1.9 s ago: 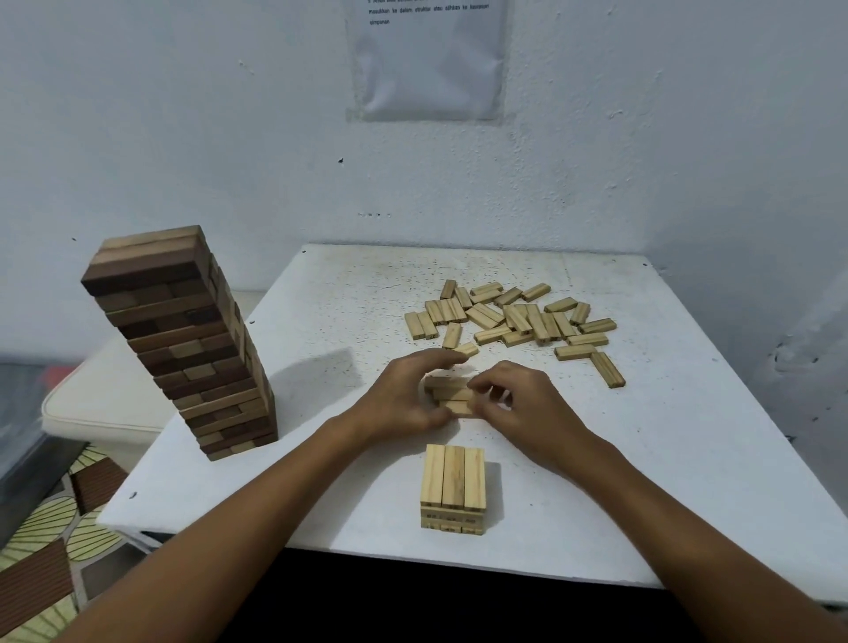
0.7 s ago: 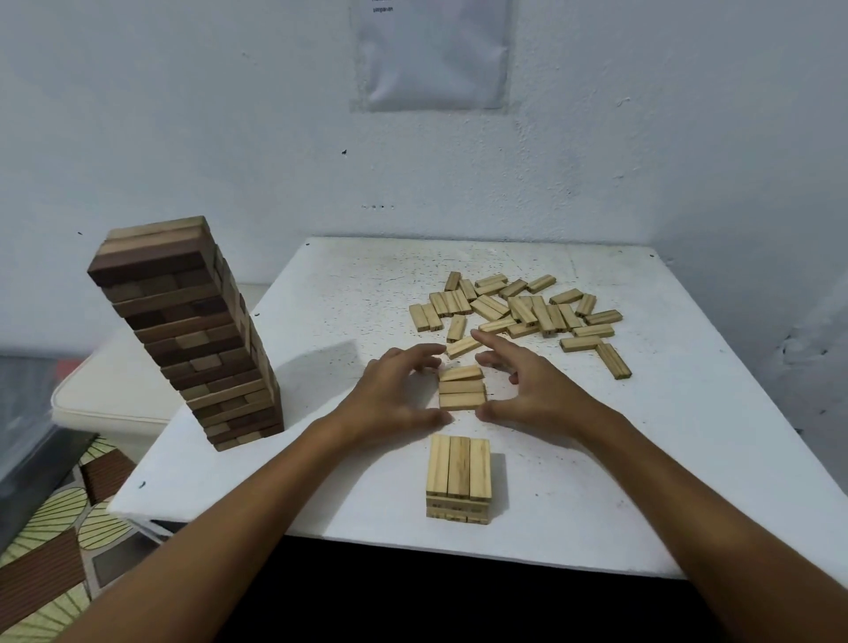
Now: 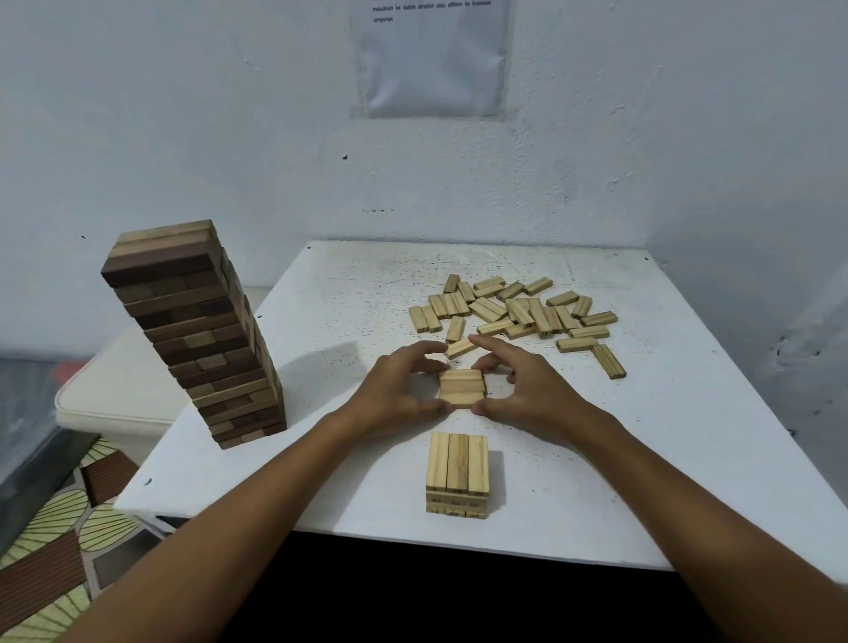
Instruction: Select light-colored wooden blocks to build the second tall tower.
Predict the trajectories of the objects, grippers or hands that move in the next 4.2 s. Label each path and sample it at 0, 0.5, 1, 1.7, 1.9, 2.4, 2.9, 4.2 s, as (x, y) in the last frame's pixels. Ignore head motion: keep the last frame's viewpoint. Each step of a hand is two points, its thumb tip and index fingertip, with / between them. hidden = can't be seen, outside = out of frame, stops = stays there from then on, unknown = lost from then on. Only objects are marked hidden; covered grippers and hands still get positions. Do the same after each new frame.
row of three light wooden blocks: (462, 387) (460, 401) (458, 457) stops
left hand: (454, 407)/(448, 347) (446, 424)/(438, 359) (445, 480)/(437, 405) (418, 413)/(441, 389) (410, 403)/(431, 388) (411, 416)/(431, 400) (407, 414)/(432, 402) (458, 494)/(441, 419)
right hand: (470, 408)/(469, 332) (470, 424)/(478, 344) (467, 482)/(474, 394) (505, 408)/(490, 383) (522, 417)/(489, 394) (506, 428)/(451, 466) (496, 436)/(442, 439) (480, 490)/(498, 398)

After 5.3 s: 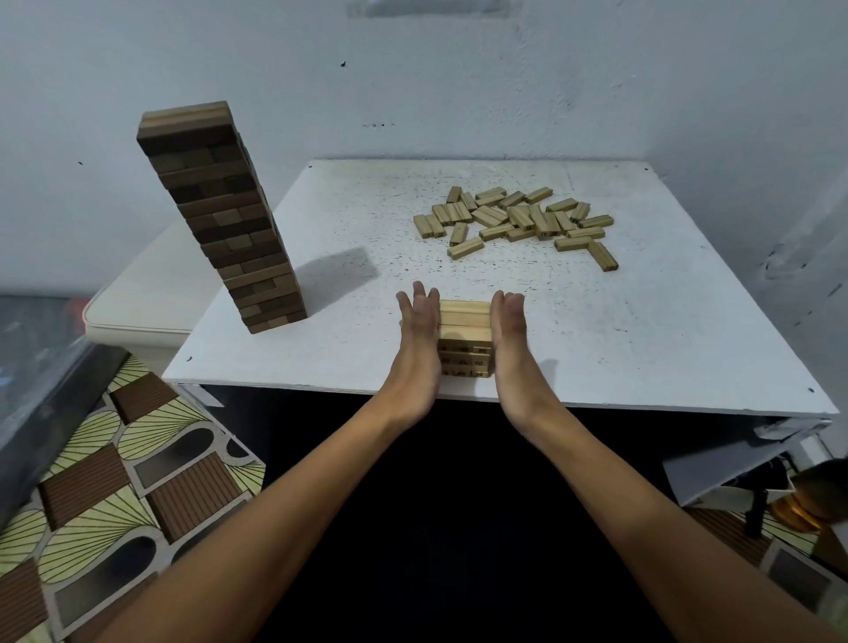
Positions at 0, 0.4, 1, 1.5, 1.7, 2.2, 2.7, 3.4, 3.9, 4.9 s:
left hand: (432, 294)/(434, 283) (425, 292)/(432, 281) (432, 291)/(421, 259) (440, 292)/(427, 261) (442, 294)/(430, 260) (437, 294)/(430, 261) (424, 262)/(430, 247) (472, 261)/(478, 232) (449, 273)/(447, 285) (439, 291)/(440, 278)
right hand: (510, 298)/(490, 280) (499, 301)/(490, 281) (518, 299)/(514, 257) (511, 297)/(510, 257) (511, 300)/(509, 257) (511, 304)/(510, 257) (509, 277)/(512, 250) (485, 248)/(486, 215) (480, 274)/(463, 261) (457, 276)/(458, 254)

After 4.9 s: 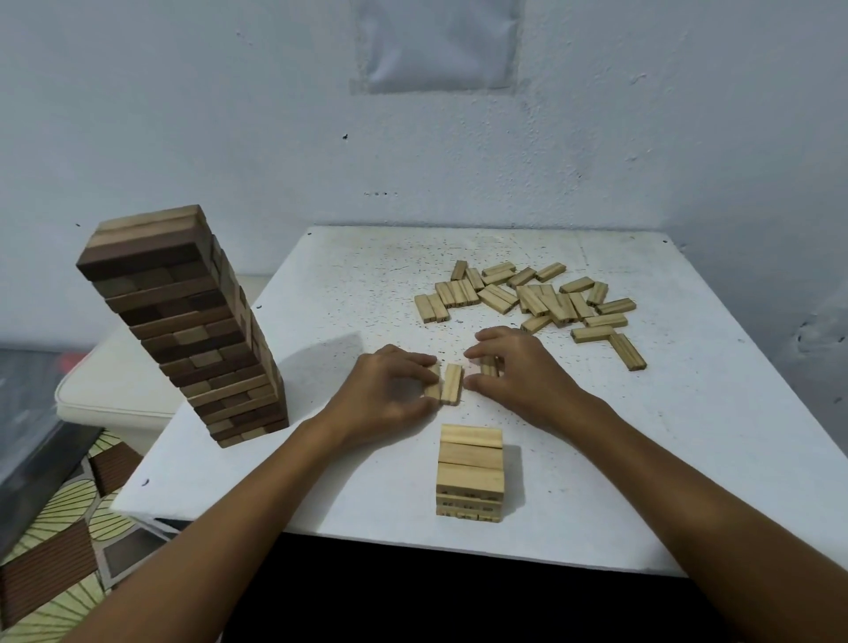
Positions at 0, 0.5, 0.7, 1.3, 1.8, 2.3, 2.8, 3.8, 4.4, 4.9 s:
row of three light wooden blocks: (453, 382) (460, 381) (460, 381) (461, 379) (465, 358) (469, 432) (473, 447) stops
left hand: (441, 402)/(442, 378) (455, 404)/(451, 357) (453, 399)/(451, 352) (467, 404)/(453, 341) (459, 383)/(444, 318) (469, 465)/(457, 379) (475, 484)/(464, 395) (473, 485)/(464, 396) (478, 492)/(469, 399) (461, 480)/(463, 401)
right hand: (461, 375)/(464, 347) (483, 391)/(463, 340) (479, 395)/(461, 320) (469, 405)/(464, 310) (470, 383)/(464, 293) (475, 462)/(465, 356) (478, 476)/(471, 368) (474, 480)/(470, 370) (475, 482)/(469, 374) (494, 470)/(478, 382)

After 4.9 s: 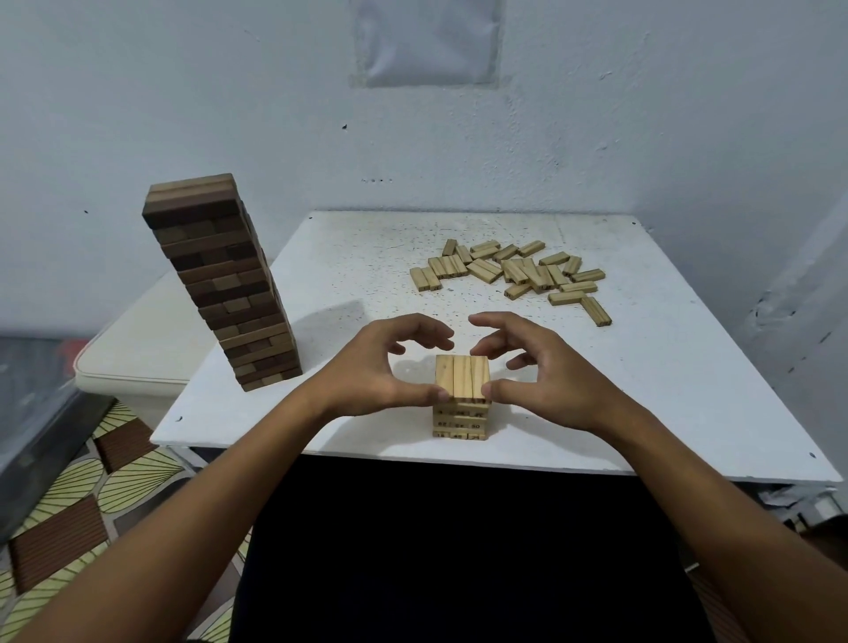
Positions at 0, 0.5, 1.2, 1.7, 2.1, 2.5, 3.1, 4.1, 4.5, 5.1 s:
left hand: (453, 392)/(454, 338) (459, 399)/(464, 341) (470, 405)/(471, 337) (473, 407)/(473, 335) (483, 406)/(480, 332) (482, 406)/(480, 332) (454, 400)/(449, 335) (454, 382)/(453, 340) (436, 311)/(434, 299) (445, 309)/(441, 297)
right hand: (480, 388)/(466, 320) (478, 393)/(468, 321) (477, 416)/(483, 300) (478, 414)/(482, 302) (478, 415)/(488, 298) (478, 415)/(487, 298) (481, 395)/(473, 351) (486, 389)/(473, 345) (486, 331)/(482, 306) (493, 314)/(493, 298)

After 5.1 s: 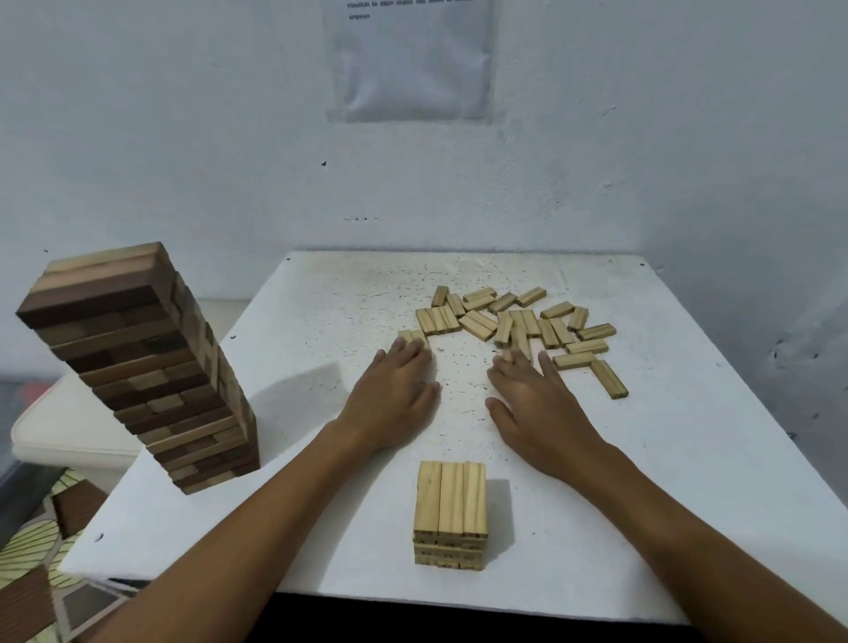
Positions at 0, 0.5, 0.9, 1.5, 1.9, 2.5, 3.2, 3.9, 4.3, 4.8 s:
row of three light wooden blocks: (416, 342) (441, 393) (443, 391) (444, 391) (444, 392) (445, 392) (445, 391) (445, 370) (449, 430) (452, 487)
left hand: (434, 380)/(430, 360) (436, 412)/(440, 396) (455, 410)/(444, 385) (427, 342)/(410, 310) (404, 331)/(404, 314) (429, 415)/(424, 338) (430, 409)/(423, 340) (436, 395)/(421, 325) (431, 461)/(416, 373) (436, 524)/(425, 421)
right hand: (490, 388)/(489, 362) (472, 392)/(445, 368) (464, 387)/(455, 380) (489, 332)/(478, 320) (488, 329)/(480, 310) (458, 419)/(464, 322) (458, 413)/(470, 318) (462, 395)/(465, 308) (466, 467)/(470, 357) (477, 525)/(475, 405)

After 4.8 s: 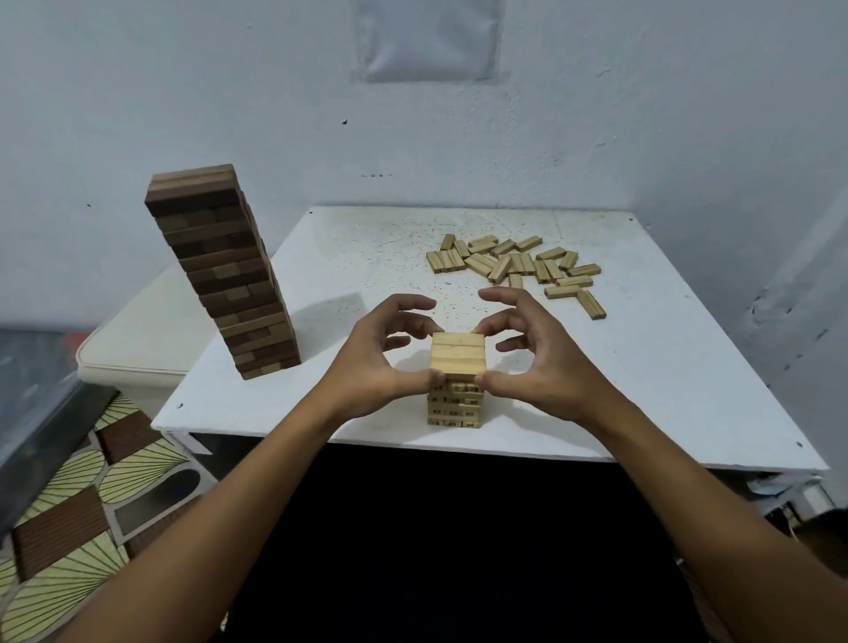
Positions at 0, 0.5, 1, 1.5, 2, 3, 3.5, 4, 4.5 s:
left hand: (446, 375)/(437, 309) (445, 380)/(440, 317) (445, 381)/(443, 320) (436, 406)/(429, 317) (433, 421)/(425, 322) (438, 418)/(431, 327) (448, 420)/(429, 319) (451, 418)/(439, 317) (450, 414)/(445, 321)
right hand: (476, 379)/(476, 295) (475, 382)/(477, 299) (474, 384)/(477, 299) (487, 408)/(491, 298) (470, 424)/(486, 308) (466, 419)/(480, 309) (457, 420)/(481, 305) stops

